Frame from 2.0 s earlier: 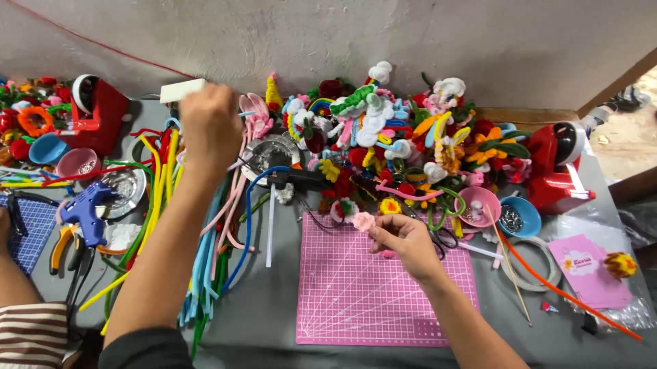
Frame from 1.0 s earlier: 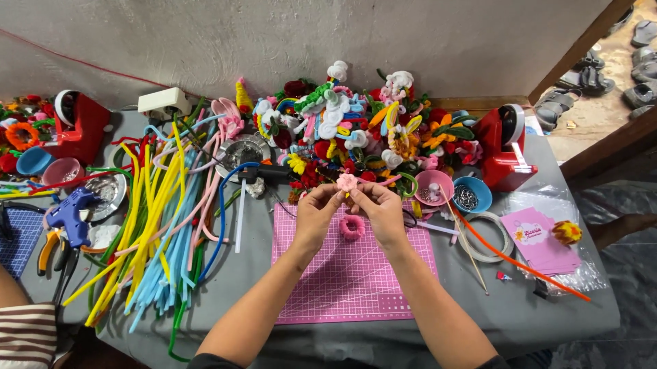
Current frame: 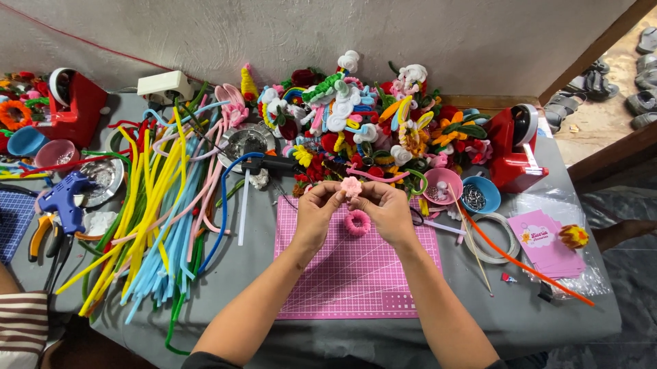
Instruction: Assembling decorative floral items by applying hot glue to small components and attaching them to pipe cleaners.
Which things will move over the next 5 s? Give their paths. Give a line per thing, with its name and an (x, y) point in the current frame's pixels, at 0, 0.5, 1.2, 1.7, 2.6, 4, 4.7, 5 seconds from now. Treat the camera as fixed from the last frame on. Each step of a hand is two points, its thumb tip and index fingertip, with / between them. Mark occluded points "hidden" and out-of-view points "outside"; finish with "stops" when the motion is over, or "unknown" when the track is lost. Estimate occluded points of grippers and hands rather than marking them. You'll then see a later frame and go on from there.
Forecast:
small pale pink pipe-cleaner flower: (351, 187) (347, 188) (330, 172) (339, 178) (338, 180) (353, 196) stops
pink pipe-cleaner ring: (357, 222) (357, 222) (357, 222) (357, 222) (354, 221) (365, 191) (359, 194) (358, 193)
left hand: (346, 190)/(345, 190) (342, 192)/(342, 193) (325, 179)/(325, 178) (333, 183)/(332, 185) (333, 185)/(333, 186) (345, 202)/(349, 203) stops
right hand: (348, 197)/(350, 190) (393, 172)/(376, 195) (517, 183)/(504, 189) (392, 188)/(391, 178) (375, 221)/(363, 236) (369, 204)/(368, 171) (361, 208)/(358, 175) (360, 208)/(357, 176)

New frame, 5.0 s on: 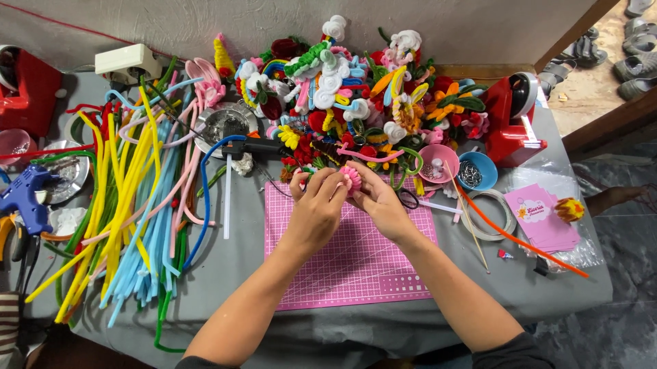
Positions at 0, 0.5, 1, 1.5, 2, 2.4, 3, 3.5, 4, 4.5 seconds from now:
left hand: (338, 189)/(346, 186) (344, 187)/(347, 177) (352, 193)/(355, 173) (342, 182)/(343, 170) (339, 183)/(343, 176) (342, 182)/(343, 173) (339, 179)/(340, 172) (337, 179)/(341, 180) (336, 179)/(339, 173) (336, 180)/(336, 168)
right hand: (354, 193)/(349, 159) (355, 194)/(350, 161) (362, 206)/(350, 157) (358, 176)/(352, 170) (357, 177)/(350, 176) (355, 179)/(350, 177) (353, 179)/(348, 178) (352, 180)/(348, 181) (362, 174)/(359, 165) (348, 193)/(347, 168)

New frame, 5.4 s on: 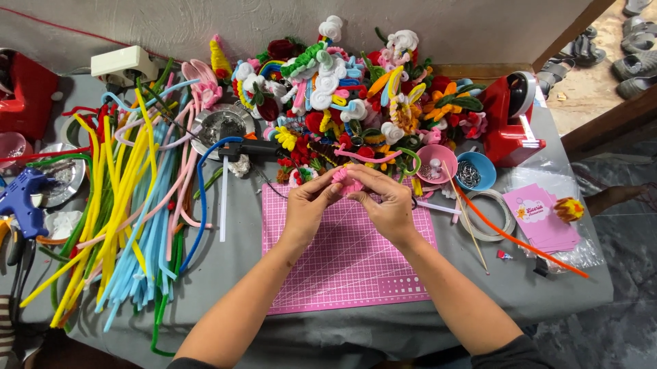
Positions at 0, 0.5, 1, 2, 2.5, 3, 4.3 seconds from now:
pink pipe-cleaner ring: (347, 182) (346, 179) (349, 183) (348, 182) (352, 177) (342, 177) (352, 219)
left hand: (340, 184)/(338, 167) (337, 181)/(335, 164) (333, 182)/(337, 159) (347, 190)/(336, 168) (339, 183)/(336, 169) (332, 180)/(335, 168) (346, 230)/(341, 213)
right hand: (343, 192)/(347, 170) (361, 178)/(360, 163) (358, 184)/(360, 171) (349, 187)/(353, 174) (353, 183)/(363, 164) (360, 183)/(363, 183) (361, 231)/(345, 202)

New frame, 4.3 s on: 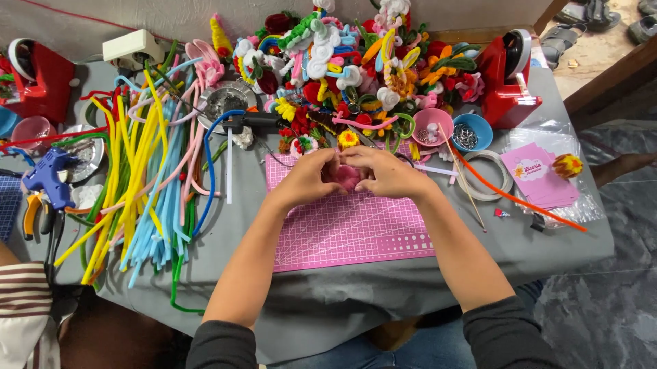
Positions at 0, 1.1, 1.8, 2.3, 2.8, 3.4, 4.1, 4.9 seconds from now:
pink pipe-cleaner ring: (347, 177) (341, 174) (341, 174) (341, 174) (341, 174) (340, 162) (334, 155) (336, 139)
crumpled off-white wad: (243, 137) (236, 132) (234, 122) (318, 133) (339, 148) (357, 132) (351, 139) (344, 143)
left hand: (342, 189)/(336, 172) (238, 140)/(229, 137) (236, 133)/(228, 130) (323, 141)/(321, 120) (342, 150)/(335, 141) (348, 179)/(342, 141) (348, 162)/(331, 142) (339, 153)/(339, 127)
right hand: (355, 187)/(340, 161) (329, 158)/(322, 157) (259, 132)/(256, 113) (329, 132)/(323, 124) (341, 146)/(339, 134) (358, 129)/(354, 117) (353, 142)/(346, 132) (342, 149)/(341, 137)

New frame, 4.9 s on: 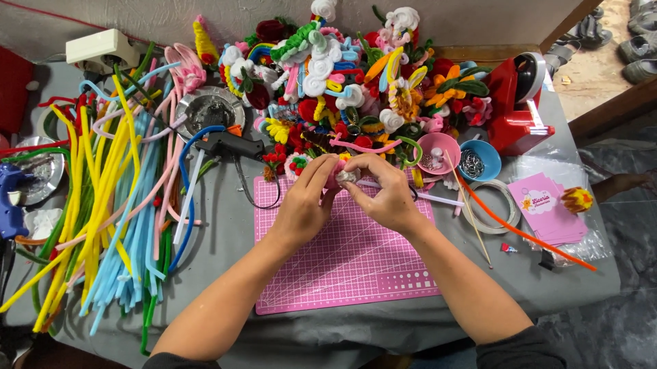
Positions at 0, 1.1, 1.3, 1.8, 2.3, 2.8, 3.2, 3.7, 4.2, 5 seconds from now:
pink pipe-cleaner ring: (338, 170) (337, 193) (337, 193) (337, 193) (337, 193) (337, 193) (337, 193) (338, 192) (342, 196) (346, 193)
crumpled off-white wad: (347, 176) (341, 182) (344, 186) (312, 200) (279, 214) stops
small white fluffy flower piece: (452, 182) (452, 182) (452, 182) (423, 192) (397, 200) (373, 209) (344, 188) (356, 177) (347, 191) (379, 218)
left hand: (340, 184)/(342, 157) (337, 177)/(337, 170) (334, 179)/(332, 179) (284, 154)/(289, 151) (294, 197)/(285, 196) (363, 203)/(368, 186) (343, 185)/(340, 185) (334, 181)/(338, 176) (338, 209)/(342, 181) (341, 208)/(349, 172)
right hand: (344, 182)/(344, 170) (343, 187)/(339, 175) (347, 189)/(340, 177) (431, 159)/(424, 159) (453, 185)/(457, 180) (380, 210)/(372, 199) (346, 187)/(340, 182) (361, 174)/(353, 160) (347, 186)/(343, 175) (374, 211)/(370, 210)

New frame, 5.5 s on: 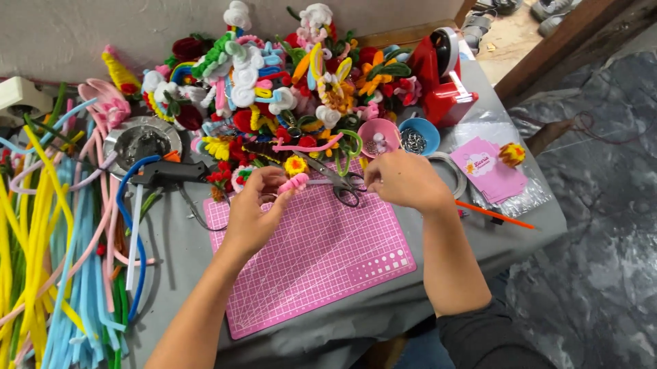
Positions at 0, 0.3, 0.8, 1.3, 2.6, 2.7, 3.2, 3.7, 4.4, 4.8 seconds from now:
small pale pink pipe-cleaner flower: (300, 179) (293, 186) (292, 188) (288, 192) hidden hidden hidden hidden hidden hidden
small white fluffy flower piece: (357, 197) (370, 187) (390, 170) stops
white pearl bead: hidden hidden (377, 139) (377, 139) (377, 139) (370, 144) (337, 166) (300, 191) (300, 190) hidden
left hand: (289, 192)/(279, 169) (277, 185)/(280, 172) (280, 185)/(269, 183) (281, 182)/(277, 185) (298, 210)/(288, 174) (297, 209)/(288, 172) (298, 205)/(289, 166) stops
right hand: (373, 188)/(373, 190) (347, 155)/(341, 157) (299, 187)/(303, 181) (299, 191)/(304, 185) (392, 126)/(386, 128) (390, 130)/(394, 130) (387, 127)/(390, 123) (302, 188)/(300, 185) (308, 182)/(300, 176) (303, 191)/(303, 161)

